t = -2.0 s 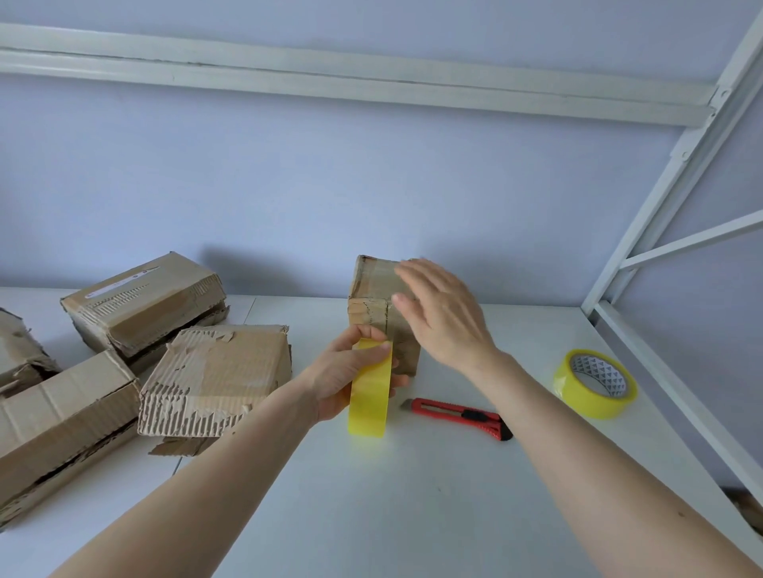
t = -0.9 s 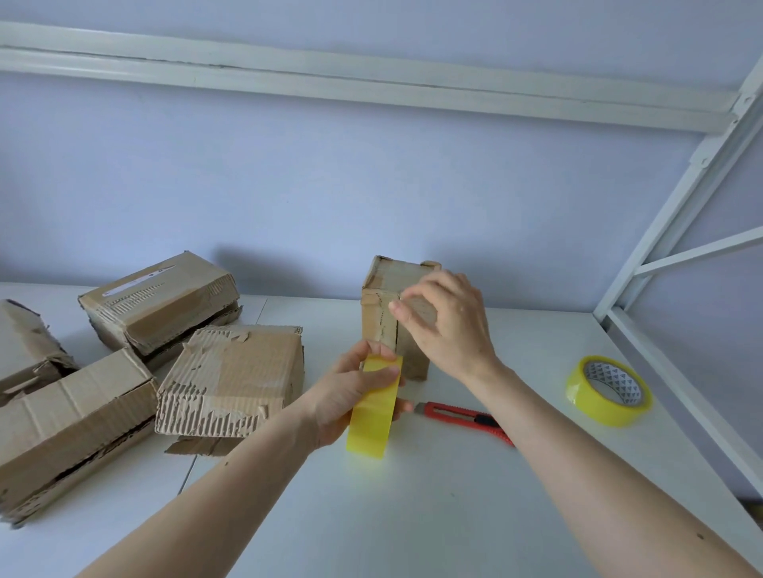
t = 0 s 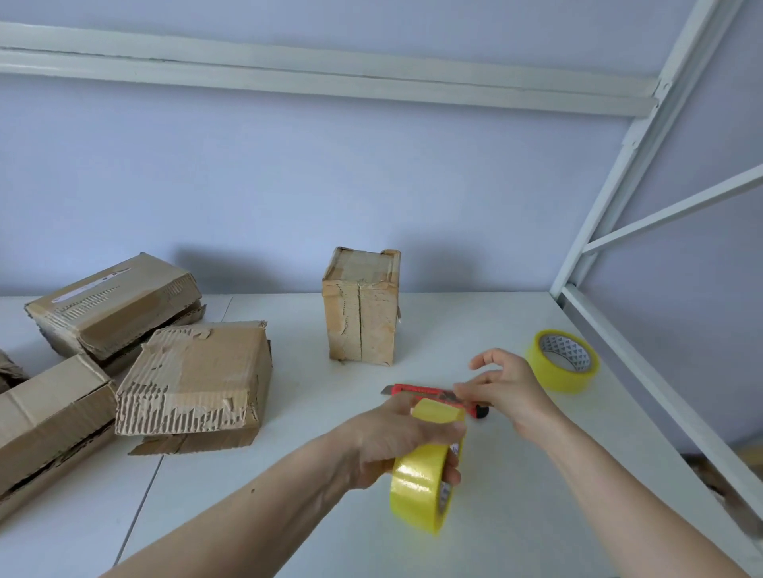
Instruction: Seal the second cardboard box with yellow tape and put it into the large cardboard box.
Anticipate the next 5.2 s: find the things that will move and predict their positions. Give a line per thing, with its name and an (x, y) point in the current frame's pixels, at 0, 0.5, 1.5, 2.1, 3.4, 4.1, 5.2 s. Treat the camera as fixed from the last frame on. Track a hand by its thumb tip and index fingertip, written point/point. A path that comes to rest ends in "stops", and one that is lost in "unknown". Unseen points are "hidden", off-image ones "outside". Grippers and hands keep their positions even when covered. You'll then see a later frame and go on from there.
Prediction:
small taped cardboard box: (361, 305) (361, 305) (365, 309) (368, 334) (362, 384) (362, 386) (372, 356)
yellow tape roll: (427, 466) (442, 476) (459, 440) stops
left hand: (466, 427)/(447, 409) (505, 427)/(459, 394) (320, 224)/(338, 237) (300, 270)/(321, 266) (316, 309)/(328, 323) (316, 310)/(324, 319) (305, 284)/(327, 303)
right hand: (456, 395)/(473, 374) (481, 430)/(496, 415) (373, 242)/(377, 251) (357, 262)/(365, 278) (338, 295)/(359, 314) (338, 314)/(349, 312) (358, 278)/(388, 328)

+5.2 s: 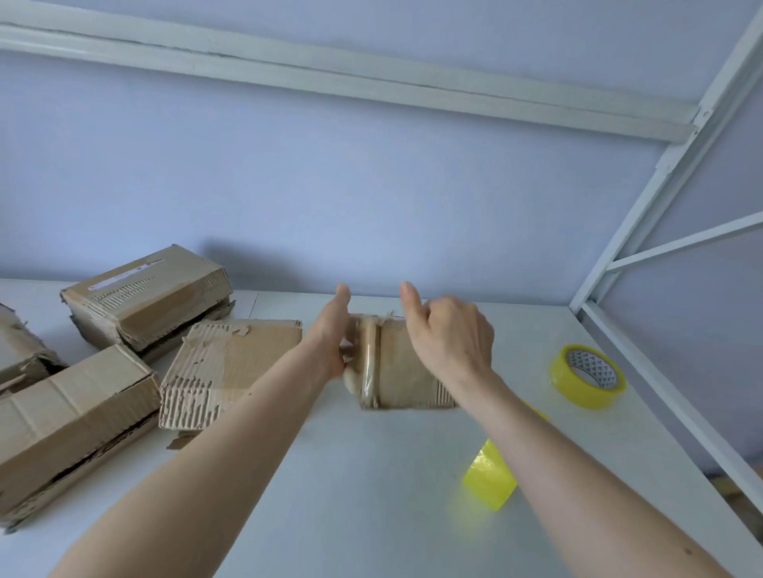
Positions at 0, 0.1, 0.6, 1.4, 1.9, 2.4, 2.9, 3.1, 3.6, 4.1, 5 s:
small taped cardboard box: (408, 362) (404, 346) (381, 360) (375, 353) (377, 399) (376, 400) (369, 396) (372, 395) (364, 368) (372, 352) (369, 322)
left hand: (347, 287)/(366, 307) (350, 271)/(364, 281) (350, 285)/(363, 304) (346, 287)/(362, 298) (348, 315)/(349, 328) (345, 318)/(345, 327) (344, 318)/(344, 331) (343, 316)/(345, 329) (339, 315)/(358, 315) (351, 293)/(362, 311) (315, 250)/(346, 267)
right hand: (408, 285)/(435, 336) (399, 266)/(428, 313) (373, 271)/(389, 307) (369, 298)/(380, 301) (366, 304)/(386, 321) (363, 325)/(378, 317) (362, 364)/(371, 341) (363, 363)/(368, 350) (369, 314)/(375, 319) (372, 275)/(391, 302) (411, 250)/(399, 276)

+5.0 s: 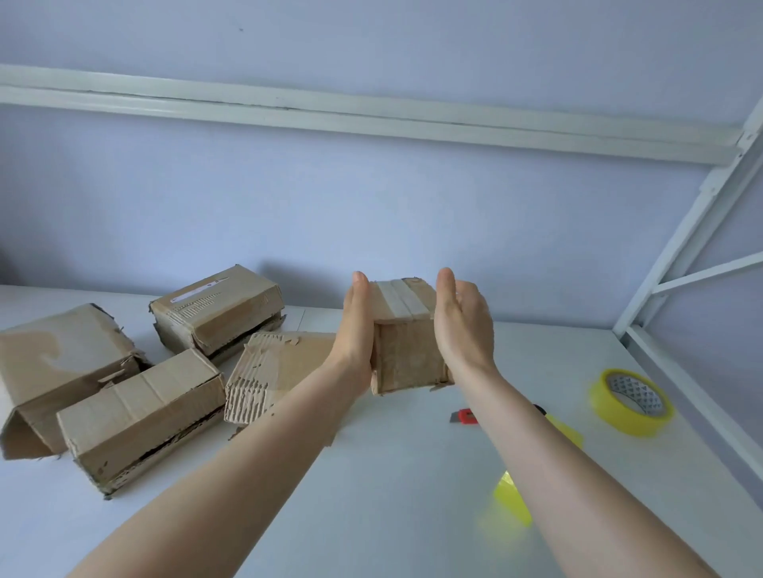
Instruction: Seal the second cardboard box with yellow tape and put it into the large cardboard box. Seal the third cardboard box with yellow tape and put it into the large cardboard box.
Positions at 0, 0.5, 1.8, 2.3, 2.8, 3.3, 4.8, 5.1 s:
small taped cardboard box: (405, 335) (181, 307) hidden hidden outside outside hidden hidden
left hand: (359, 270)/(385, 286) (142, 289)/(136, 259) unknown
right hand: (444, 271)/(433, 294) (223, 284)/(247, 308) unknown

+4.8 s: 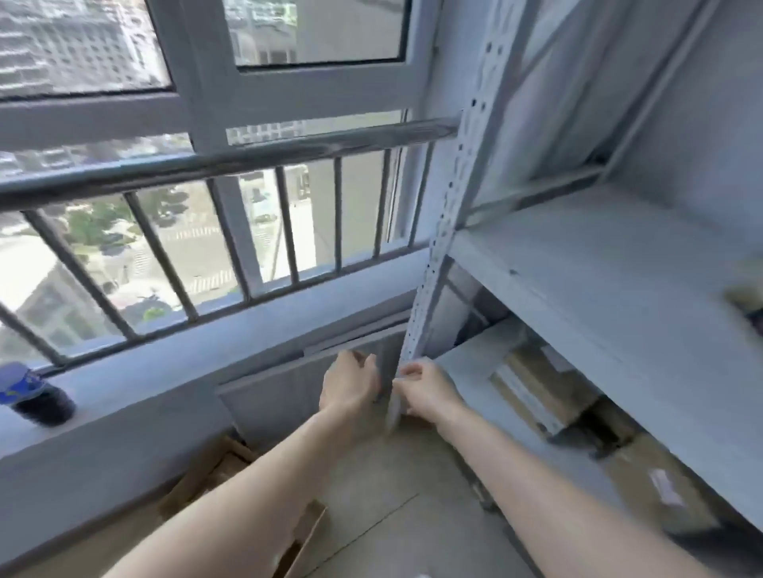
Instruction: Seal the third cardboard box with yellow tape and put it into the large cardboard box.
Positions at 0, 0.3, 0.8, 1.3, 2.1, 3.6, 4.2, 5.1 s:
left hand: (369, 354)/(364, 364) (612, 306)/(600, 307) outside outside outside unknown
right hand: (392, 380)/(399, 370) (634, 369)/(639, 357) outside outside unknown

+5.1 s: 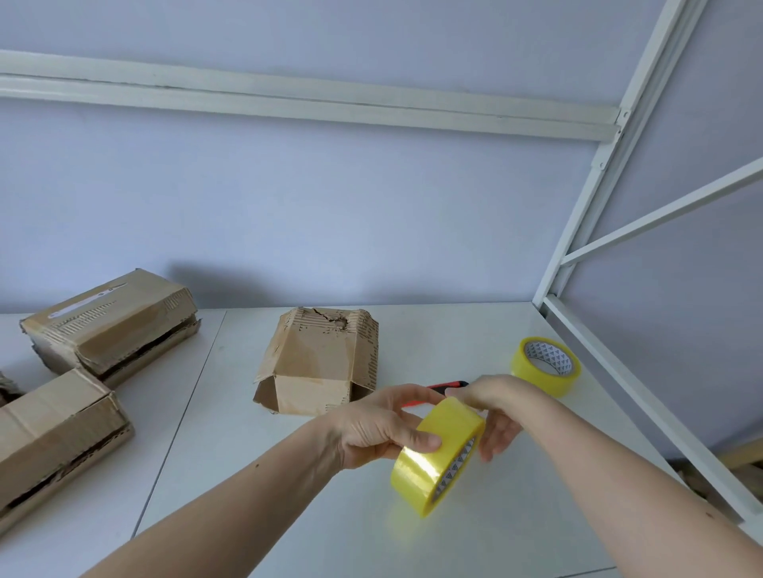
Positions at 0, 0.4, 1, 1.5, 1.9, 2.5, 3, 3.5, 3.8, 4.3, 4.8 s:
yellow tape roll: (438, 455) (439, 455) (403, 378) (390, 398) (379, 401) (331, 443) (317, 451) (323, 445) (322, 444) (325, 444) (327, 438)
left hand: (438, 450)/(447, 408) (441, 469)/(443, 414) (425, 330)/(417, 310) (400, 353)/(404, 333) (390, 358)/(394, 357) (361, 398)/(353, 388) (345, 382)/(339, 411) (351, 378)/(344, 407) (350, 377)/(343, 406) (352, 376)/(344, 405) (353, 367)/(347, 398)
right hand: (440, 401)/(477, 415) (484, 431)/(477, 431) (409, 289)/(419, 244) (403, 249)/(415, 256) (370, 299)/(375, 313) (337, 274)/(344, 298) (340, 282)/(346, 303) (348, 291)/(350, 306) (345, 306)/(359, 316) (353, 273)/(356, 295) (329, 298)/(340, 326)

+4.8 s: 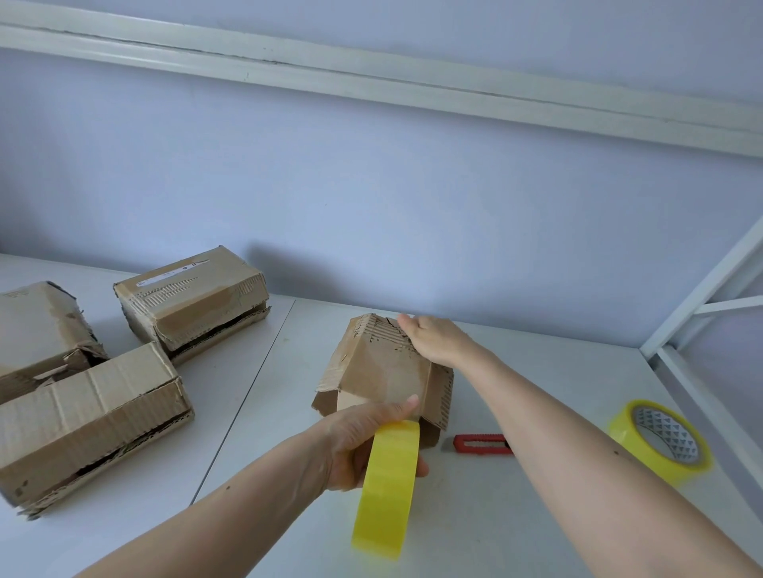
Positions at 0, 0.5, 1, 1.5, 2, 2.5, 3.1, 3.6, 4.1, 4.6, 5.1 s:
yellow tape roll: (386, 486) (382, 478) (396, 505) (396, 508) (392, 512) (371, 559) (376, 564) (372, 561) (371, 562) outside (328, 565)
torn corrugated cardboard box: (385, 374) (385, 374) (385, 374) (385, 374) (385, 374) (385, 374) (385, 374) (385, 374) (379, 389) stops
red utility knife: (489, 445) (489, 445) (489, 445) (510, 441) (448, 373) (451, 373) (466, 417) (480, 464) (424, 407) (420, 411) (414, 401)
left hand: (427, 406)/(412, 437) (413, 427)/(409, 435) (421, 459)/(410, 436) (431, 463)/(415, 436) (422, 479)/(404, 436) (422, 479)/(406, 486) (417, 485)/(403, 482) (413, 492)/(405, 475) (412, 496)/(400, 479) (384, 528)/(393, 499) (376, 511)/(382, 478)
right hand: (404, 311)/(410, 342) (385, 338)/(393, 317) (433, 335)/(431, 329) (499, 447)/(511, 437) (390, 350)/(429, 337) (394, 349)/(433, 339) (448, 397)/(442, 391) (456, 453)/(464, 459) (385, 406)/(408, 398) (384, 427)/(402, 380) (378, 428)/(410, 387)

